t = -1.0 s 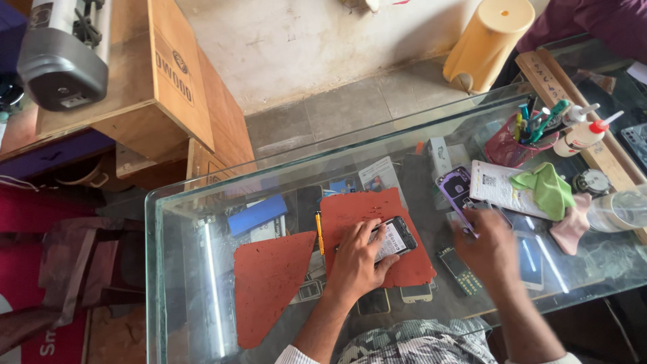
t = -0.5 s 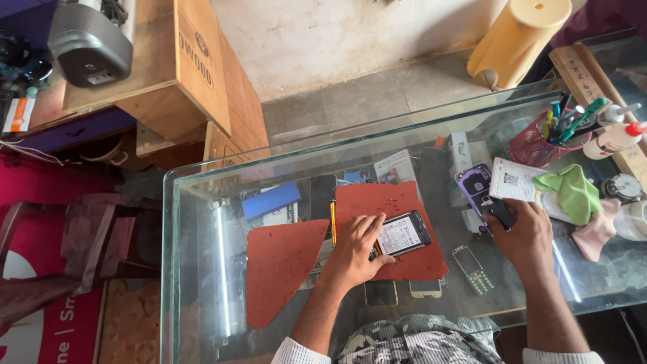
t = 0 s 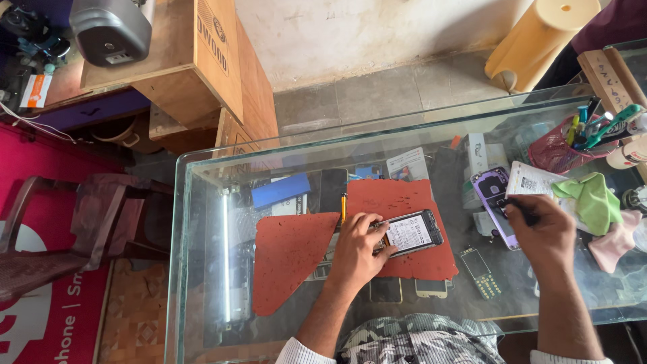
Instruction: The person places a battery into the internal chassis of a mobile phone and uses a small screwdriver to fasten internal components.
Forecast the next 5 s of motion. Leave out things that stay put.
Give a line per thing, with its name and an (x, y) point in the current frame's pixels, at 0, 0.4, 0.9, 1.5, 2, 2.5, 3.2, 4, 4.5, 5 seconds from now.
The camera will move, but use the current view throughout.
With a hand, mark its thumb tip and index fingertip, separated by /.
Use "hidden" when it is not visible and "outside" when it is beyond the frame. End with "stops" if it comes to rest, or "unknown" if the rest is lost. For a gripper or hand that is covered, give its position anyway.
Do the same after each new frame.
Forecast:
opened smartphone chassis with white battery: (405, 235) (405, 235) (407, 235) (405, 234) (403, 236) (399, 239) (397, 238) (397, 242) stops
small black phone cover plate: (522, 209) (457, 254) (452, 265) (447, 268) (453, 258) (426, 275) (429, 276) stops
left hand: (394, 250)/(385, 225) (397, 247)/(390, 226) (397, 248)/(391, 225) (398, 247)/(389, 221) (374, 235)/(377, 221) (388, 267)/(372, 235) (389, 268)/(371, 233) (390, 267)/(371, 232) (390, 267)/(386, 250) (389, 266)/(386, 249)
right hand: (509, 209)/(511, 200) (449, 255)/(435, 241) (448, 265)/(430, 247) (446, 267)/(432, 250) (448, 261)/(435, 247) (416, 267)/(416, 256) (391, 252)/(385, 240) (390, 234)/(398, 230) (386, 235)/(396, 230) (386, 234)/(393, 231)

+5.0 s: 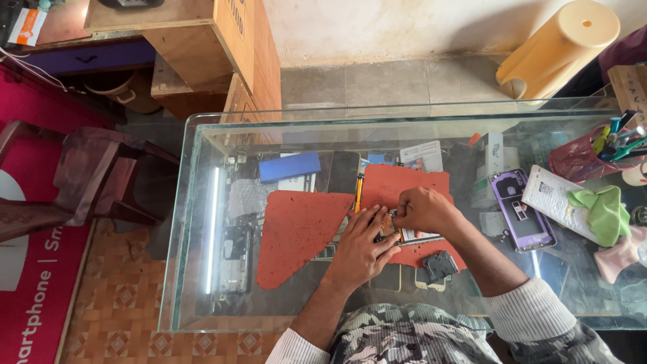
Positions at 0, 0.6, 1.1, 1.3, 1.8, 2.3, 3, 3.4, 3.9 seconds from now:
left hand: (399, 251)/(398, 234) (397, 238)/(389, 214) (402, 240)/(388, 214) (399, 223)/(391, 209) (386, 196)/(389, 194) (388, 205)/(389, 203) (391, 208)/(387, 203) (403, 207)/(395, 201) (424, 205)/(418, 199)
right hand: (398, 220)/(405, 217) (446, 217)/(444, 204) (439, 227)/(429, 206) (439, 223)/(431, 203) (442, 220)/(433, 202) (440, 219)/(433, 201) (440, 220)/(432, 202) (446, 219)/(442, 200) (454, 224)/(444, 210)

